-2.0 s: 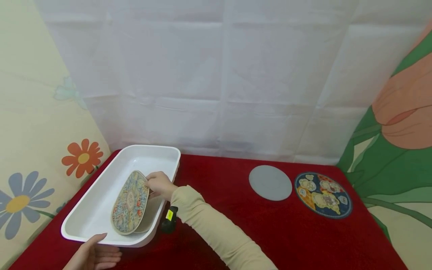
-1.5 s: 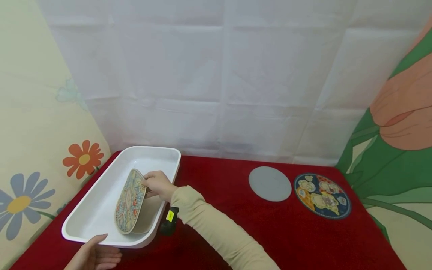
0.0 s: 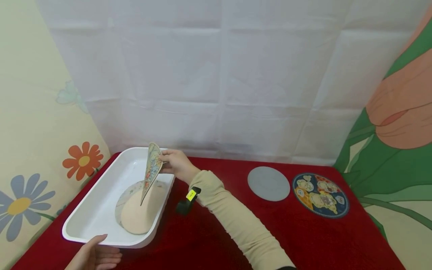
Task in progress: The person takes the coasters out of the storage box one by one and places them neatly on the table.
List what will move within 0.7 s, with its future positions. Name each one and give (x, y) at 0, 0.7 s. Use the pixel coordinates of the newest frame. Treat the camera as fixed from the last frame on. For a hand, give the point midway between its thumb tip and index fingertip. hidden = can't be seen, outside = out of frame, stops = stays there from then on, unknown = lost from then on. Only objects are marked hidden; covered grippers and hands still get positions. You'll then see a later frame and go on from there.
colorful patterned round coaster: (152, 171) (170, 157)
right hand: (157, 157) (175, 144)

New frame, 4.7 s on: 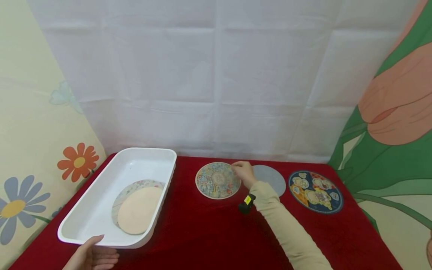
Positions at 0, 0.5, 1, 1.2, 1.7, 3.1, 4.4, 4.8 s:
right hand: (233, 168) (233, 166) (227, 163) (222, 162) (208, 161) (168, 170) (142, 194) (141, 196)

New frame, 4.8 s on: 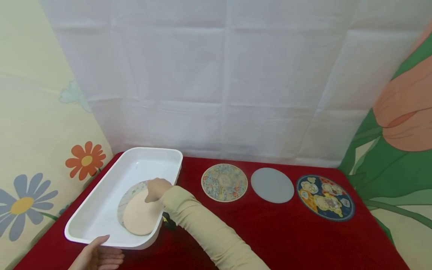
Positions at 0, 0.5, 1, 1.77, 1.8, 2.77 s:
right hand: (147, 197) (154, 202) (155, 205) (155, 201) (155, 200) (150, 194)

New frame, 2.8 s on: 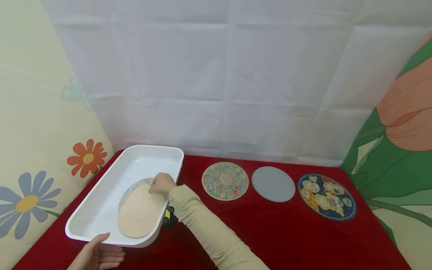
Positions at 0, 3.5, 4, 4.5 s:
plain cream round coaster: (140, 211) (144, 195) (147, 192) (150, 192)
right hand: (151, 193) (144, 179) (148, 174) (152, 173)

